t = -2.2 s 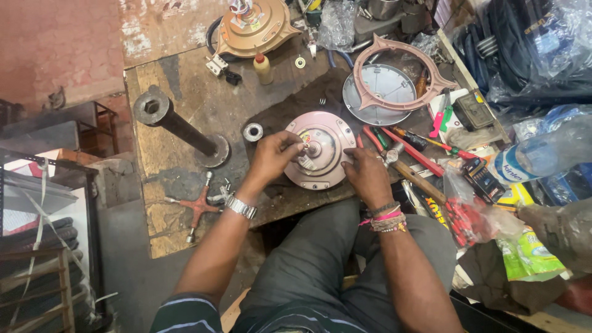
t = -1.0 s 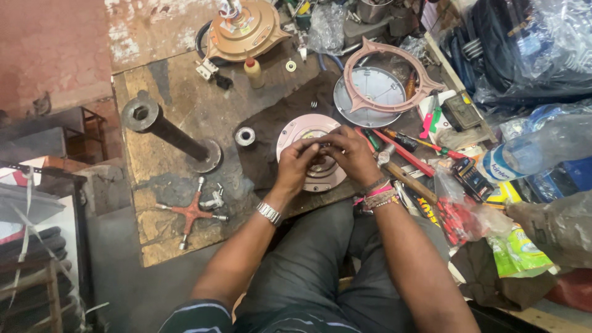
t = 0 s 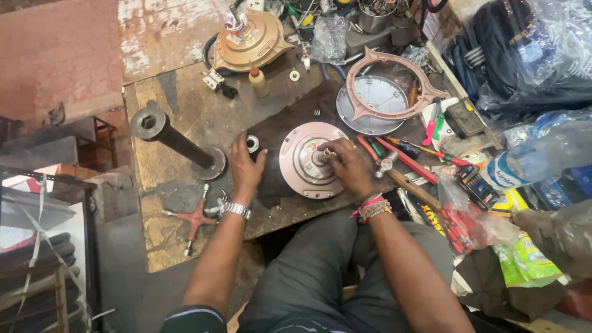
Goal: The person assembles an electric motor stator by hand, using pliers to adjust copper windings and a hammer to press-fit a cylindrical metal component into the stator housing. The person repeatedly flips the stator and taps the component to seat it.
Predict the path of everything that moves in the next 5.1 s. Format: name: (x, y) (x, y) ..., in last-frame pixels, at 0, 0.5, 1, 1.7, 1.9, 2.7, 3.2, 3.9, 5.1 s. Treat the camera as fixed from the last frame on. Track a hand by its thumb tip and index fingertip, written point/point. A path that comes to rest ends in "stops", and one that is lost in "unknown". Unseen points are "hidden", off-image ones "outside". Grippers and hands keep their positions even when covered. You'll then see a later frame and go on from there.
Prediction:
short hollow metal cylinder: (251, 143) (306, 146) (317, 156) (303, 140) (304, 142) (316, 151) stops
ball-peen hammer with wooden handle: (406, 184) (406, 184) (406, 184) (397, 177) (396, 177) (348, 177) (400, 197) (339, 150) (354, 132)
left hand: (264, 150)/(242, 130) (317, 155)/(292, 114) (326, 168)/(313, 130) (315, 152)/(309, 134) (317, 154)/(310, 136) (327, 166)/(317, 136) (330, 168)/(321, 141) stops
right hand: (326, 159)/(322, 149) (323, 167)/(318, 157) (344, 170)/(347, 147) (401, 189)/(408, 175) (397, 188)/(403, 170) (348, 199)/(362, 167) (368, 218)/(391, 193) (351, 168)/(364, 136) (360, 163)/(371, 128)

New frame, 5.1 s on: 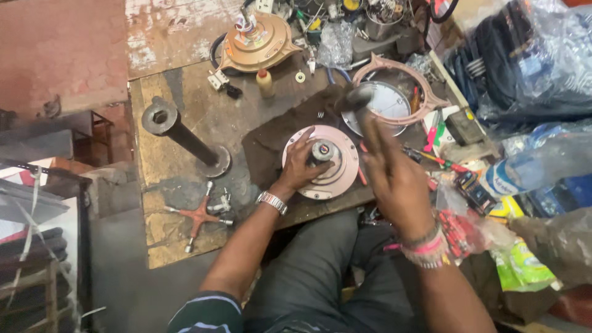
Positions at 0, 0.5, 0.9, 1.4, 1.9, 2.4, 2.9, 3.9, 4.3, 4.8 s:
short hollow metal cylinder: (322, 152) (323, 157) (323, 148) (325, 151) (323, 152) (323, 155) (324, 150) (257, 117) (259, 138) (262, 138)
ball-peen hammer with wooden handle: (370, 130) (384, 128) (357, 147) (371, 180) (353, 184) (352, 181) (424, 182) (429, 181) stops
left hand: (331, 167)/(324, 144) (331, 169)/(323, 144) (331, 166)/(324, 140) (331, 166)/(323, 141) (331, 166)/(324, 140) (330, 166)/(323, 142) (333, 165)/(324, 141) (273, 123)/(253, 111) (266, 144)/(248, 129) (330, 204)/(314, 163)
right hand: (371, 161)/(383, 127) (377, 165)/(395, 130) (357, 175)/(364, 141) (364, 204)/(378, 173) (359, 202)/(366, 173) (358, 200)/(363, 171) (431, 201)/(421, 181) (350, 165)/(347, 157) (348, 163)/(347, 156) (348, 163)/(354, 162)

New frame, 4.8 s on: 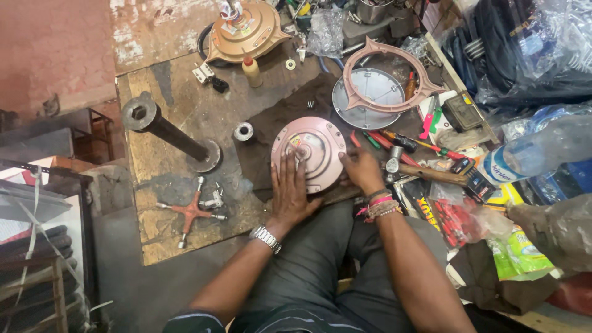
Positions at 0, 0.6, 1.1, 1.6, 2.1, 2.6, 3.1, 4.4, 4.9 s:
pink round motor housing with copper-wound stator: (308, 154) (308, 139) (307, 133) (322, 146) (321, 148) (321, 150) (316, 151) (318, 151) (319, 145)
left hand: (320, 198)/(302, 158) (305, 137)/(303, 124) (264, 113)/(270, 119) (297, 140)/(288, 131) (298, 144)/(287, 132) (299, 145)/(288, 135) (285, 141)/(284, 141) (275, 137)/(289, 135) (245, 130)/(276, 138)
right hand: (340, 155)/(347, 155) (343, 143)/(344, 138) (360, 137)/(340, 135) (346, 156)/(350, 137) (347, 153)/(350, 137) (357, 148)/(350, 138) (370, 142)/(351, 133) (369, 141)/(351, 133) (394, 137)/(356, 135)

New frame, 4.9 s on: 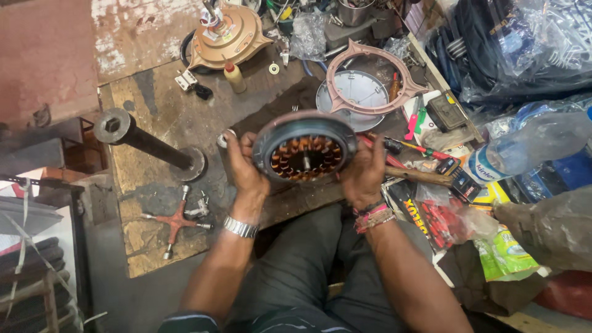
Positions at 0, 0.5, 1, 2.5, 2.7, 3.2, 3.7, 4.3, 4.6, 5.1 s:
pink round motor housing with copper-wound stator: (304, 148) (301, 169) (303, 160) (297, 166) stops
left hand: (230, 134)/(262, 141) (271, 147)/(272, 135) (276, 144)/(276, 132) (270, 151)/(268, 142) (279, 154)/(279, 146) (291, 154)/(294, 144) (295, 157)/(292, 147) stops
right hand: (381, 137)/(343, 136) (341, 138)/(329, 131) (330, 138)/(328, 127) (337, 147)/(342, 141) (314, 158)/(313, 150) (308, 154)/(303, 147) (303, 155)/(301, 147) (311, 149)/(308, 146) (316, 144)/(311, 134) (309, 152)/(307, 146)

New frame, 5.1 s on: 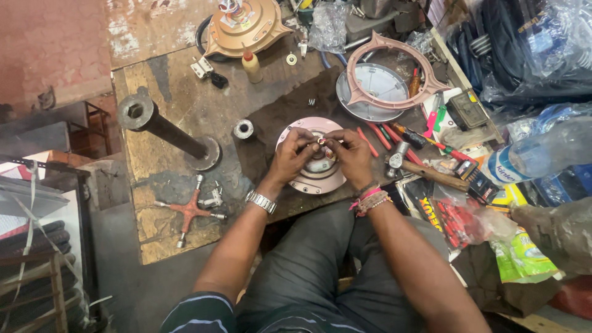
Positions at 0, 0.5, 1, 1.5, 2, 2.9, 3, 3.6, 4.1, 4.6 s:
short hollow metal cylinder: (243, 130) (243, 130) (242, 131) (302, 108) (304, 132) (320, 151) (319, 150) (313, 145) stops
ball-peen hammer with wooden handle: (422, 171) (422, 171) (422, 171) (422, 171) (422, 171) (416, 168) (417, 169) (385, 169) (325, 174) (371, 178)
left hand: (316, 146)/(309, 137) (306, 148)/(302, 128) (256, 137)/(234, 121) (317, 123)/(301, 97) (318, 146)/(306, 121) (328, 164)/(321, 136) (328, 164)/(321, 136) (327, 159)/(317, 133) stops
right hand: (328, 142)/(326, 135) (318, 152)/(319, 143) (318, 156)/(317, 150) (319, 154)/(319, 148) (337, 155)/(341, 142) (409, 166)/(418, 153) (422, 175)/(429, 163) (388, 191)/(399, 174) (346, 197)/(355, 163) (377, 206)/(403, 175)

